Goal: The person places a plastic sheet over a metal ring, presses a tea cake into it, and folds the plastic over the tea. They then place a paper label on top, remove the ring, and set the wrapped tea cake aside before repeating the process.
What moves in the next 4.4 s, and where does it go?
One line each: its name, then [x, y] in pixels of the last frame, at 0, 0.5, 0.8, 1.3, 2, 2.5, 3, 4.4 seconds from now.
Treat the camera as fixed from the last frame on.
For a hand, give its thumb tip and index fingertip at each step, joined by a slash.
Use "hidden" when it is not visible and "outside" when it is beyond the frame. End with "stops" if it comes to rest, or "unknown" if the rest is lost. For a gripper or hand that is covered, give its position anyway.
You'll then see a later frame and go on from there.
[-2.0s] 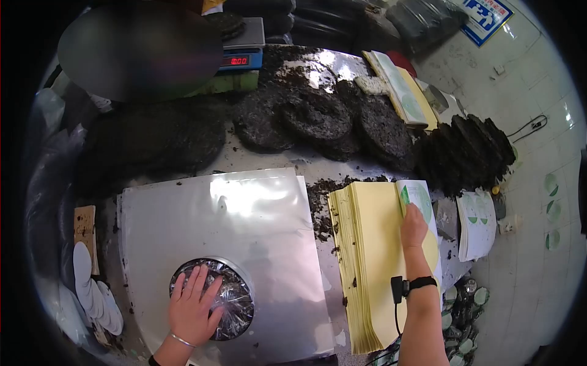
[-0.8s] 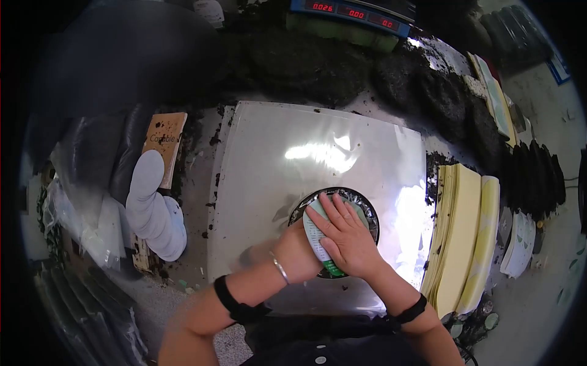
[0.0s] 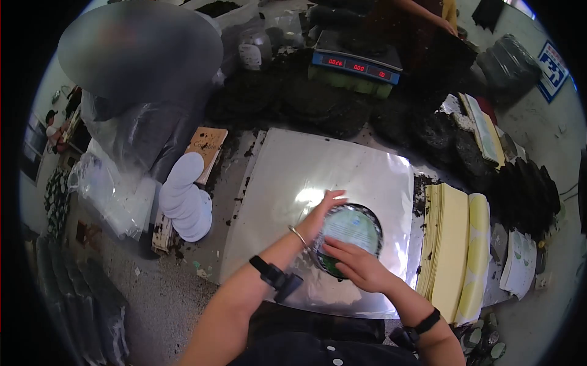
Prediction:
metal ring mold: [347, 241] [396, 356] [417, 349] [469, 297] [340, 213] stops
dark round tea cake: [349, 240] [451, 348] hidden hidden hidden hidden hidden hidden
round green paper label: [349, 240] [446, 351] hidden hidden hidden hidden hidden hidden
clear plastic sheet: hidden [345, 234] [338, 230] [339, 225] [328, 214] [320, 220] [331, 216] [331, 216]
white paper disc: hidden hidden hidden hidden hidden [186, 196] [183, 174] hidden
dark round tea cake: [437, 134] [437, 134] [437, 134] [437, 134] [437, 134] [437, 134] [427, 129] [337, 213]
left hand: [340, 202]/[350, 201] [420, 307]/[422, 286] [390, 305]/[385, 296] [391, 297]/[388, 296] [398, 273]/[398, 260] [210, 198]/[205, 196] [190, 186]/[185, 188] [329, 243]/[332, 191]
right hand: [336, 277]/[323, 260] [393, 338]/[370, 344] [416, 342]/[396, 335] [455, 291]/[453, 279] [312, 305]/[306, 291] [400, 258]/[401, 247] [435, 140]/[442, 131] [345, 238]/[346, 204]

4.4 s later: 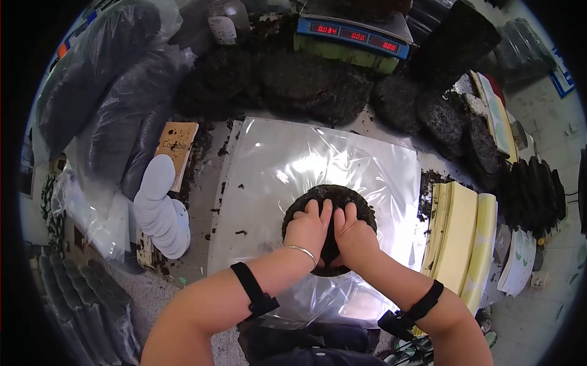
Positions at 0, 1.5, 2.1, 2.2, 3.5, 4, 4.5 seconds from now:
clear plastic sheet: [326, 220] [326, 220] [326, 220] [326, 220] [325, 229] [333, 208] [336, 236]
dark round tea cake: [329, 229] [359, 201] [338, 225] [339, 224] [343, 238] [344, 223] [346, 219]
left hand: [319, 265]/[323, 203] [254, 179]/[278, 154] [354, 246]/[369, 213] [353, 245]/[366, 212] [320, 319]/[298, 290] [340, 253]/[334, 230] [334, 235]/[347, 224]
right hand: [338, 258]/[339, 220] [385, 247]/[377, 232] [356, 268]/[355, 253] [356, 256]/[360, 242] [361, 278]/[404, 226] [343, 230]/[350, 202] [340, 238]/[341, 216]

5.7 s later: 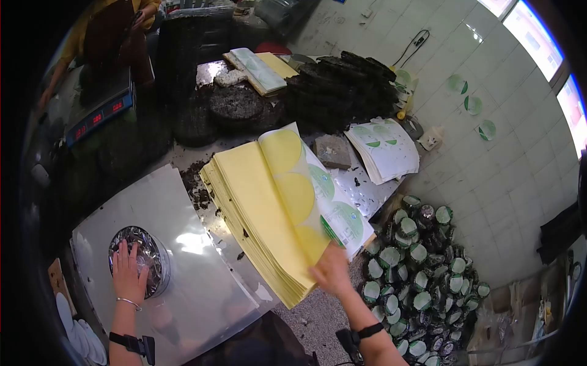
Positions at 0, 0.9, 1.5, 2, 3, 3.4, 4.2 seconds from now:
metal ring mold: [140, 263] [140, 263] [140, 263] [140, 263] [289, 353] [302, 338] [170, 266]
clear plastic sheet: [138, 262] [135, 263] [120, 259] [121, 261] [256, 352] hidden hidden
dark round tea cake: [138, 262] [134, 263] [123, 260] [122, 261] [267, 345] hidden hidden
round green paper label: [342, 225] [394, 215] [128, 257] [127, 265] [273, 343] hidden hidden
clear plastic sheet: hidden hidden hidden hidden [114, 299] [154, 277] [155, 293]
left hand: [143, 271]/[133, 244] [146, 269]/[130, 243] [133, 260]/[133, 246] [134, 298]/[126, 283] [208, 317]/[204, 284] [233, 308]/[223, 304] [95, 263]/[95, 258]
right hand: [319, 265]/[324, 252] [411, 220]/[406, 222] [145, 289]/[131, 258] [120, 265]/[109, 239] [246, 363]/[244, 360] [306, 317]/[265, 334] [173, 309]/[170, 304]

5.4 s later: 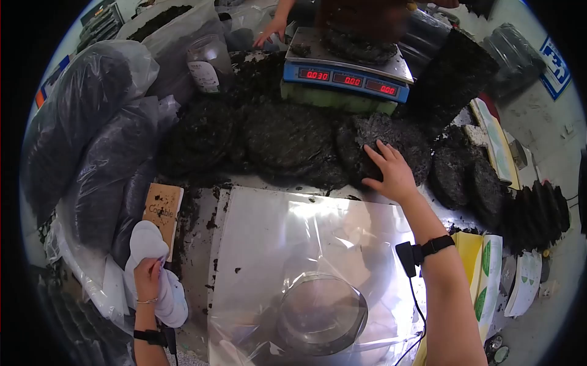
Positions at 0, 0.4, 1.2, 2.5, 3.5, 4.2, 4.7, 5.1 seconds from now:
clear plastic sheet: [312, 279] [312, 279] [312, 279] [312, 279] [312, 279] [312, 279] [312, 279] [325, 288]
white paper disc: [149, 245] [277, 332] hidden hidden hidden hidden hidden hidden
dark round tea cake: [374, 146] [385, 143] [336, 334] [322, 322] [328, 345] [322, 320] stops
left hand: [157, 264]/[156, 261] [274, 358]/[283, 351] [282, 360]/[277, 347] [313, 323]/[307, 290] [287, 343]/[279, 321] [336, 328]/[348, 299] [339, 335]/[350, 302] [340, 334]/[349, 301]
right hand: [371, 179]/[370, 147] [383, 180]/[373, 150] [364, 358]/[346, 358] [351, 287]/[347, 270] [348, 360]/[324, 349] [329, 349]/[332, 334] [402, 289]/[419, 276] outside

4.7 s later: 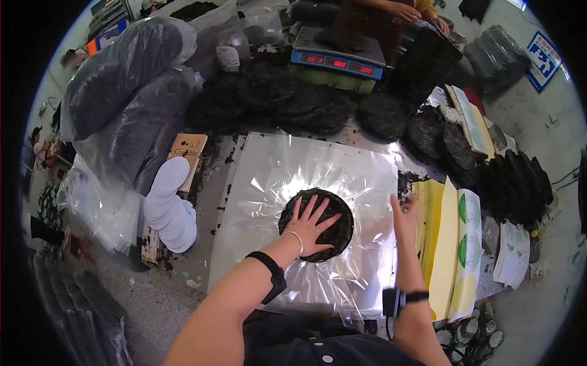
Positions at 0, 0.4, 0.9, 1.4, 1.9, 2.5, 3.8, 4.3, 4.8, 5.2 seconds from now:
clear plastic sheet: [312, 224] [317, 223] [309, 227] [316, 207] [322, 240] [297, 238] [313, 233] [321, 237] stops
dark round tea cake: [316, 225] [316, 225] [315, 227] [317, 225] [324, 220] [328, 221] [322, 224] [321, 221] [316, 225] [316, 236]
round green paper label: [470, 249] [470, 249] [470, 249] [470, 249] [470, 249] [470, 249] [508, 267] [326, 222] [316, 222] [316, 236]
left hand: [330, 249]/[338, 215] [331, 248]/[338, 215] [312, 341]/[317, 325] [321, 231]/[315, 220] [318, 213]/[323, 197] [324, 235]/[336, 209] [330, 236]/[335, 210] [325, 212]/[337, 209] [295, 260]/[296, 237] [291, 195]/[300, 197]
right hand: [380, 206]/[395, 199] [368, 278]/[366, 278] [334, 264]/[380, 231] [322, 225]/[324, 205] [311, 235]/[312, 224] [331, 224]/[336, 201] [512, 282]/[506, 281] [327, 259]/[330, 228] [299, 231]/[296, 204] [312, 282]/[297, 259]

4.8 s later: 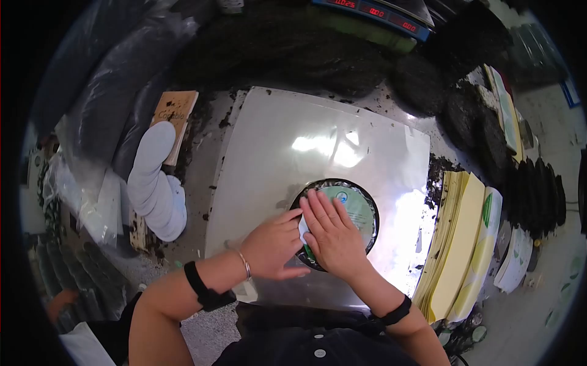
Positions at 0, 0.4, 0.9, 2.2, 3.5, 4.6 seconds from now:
metal ring mold: [335, 225] [332, 227] [397, 349] [358, 262] [309, 203] hidden
clear plastic sheet: [335, 225] [332, 232] [404, 293] hidden hidden hidden
dark round tea cake: [335, 225] [332, 231] [403, 291] hidden hidden hidden
round green paper label: [337, 224] [332, 233] [405, 299] hidden hidden hidden
clear plastic sheet: hidden hidden [353, 261] [330, 230] [314, 196] [314, 196]
dark round tea cake: hidden hidden hidden hidden [267, 26] [332, 223]
left hand: [306, 269]/[308, 239] [304, 181]/[316, 179] [404, 295]/[394, 265] [376, 223]/[368, 229] [161, 154]/[161, 153] [307, 254]/[285, 201]
right hand: [312, 231]/[312, 196] [324, 297]/[309, 269] [361, 345]/[355, 346] [334, 308]/[328, 295] [272, 46]/[266, 18] [346, 268]/[322, 246]

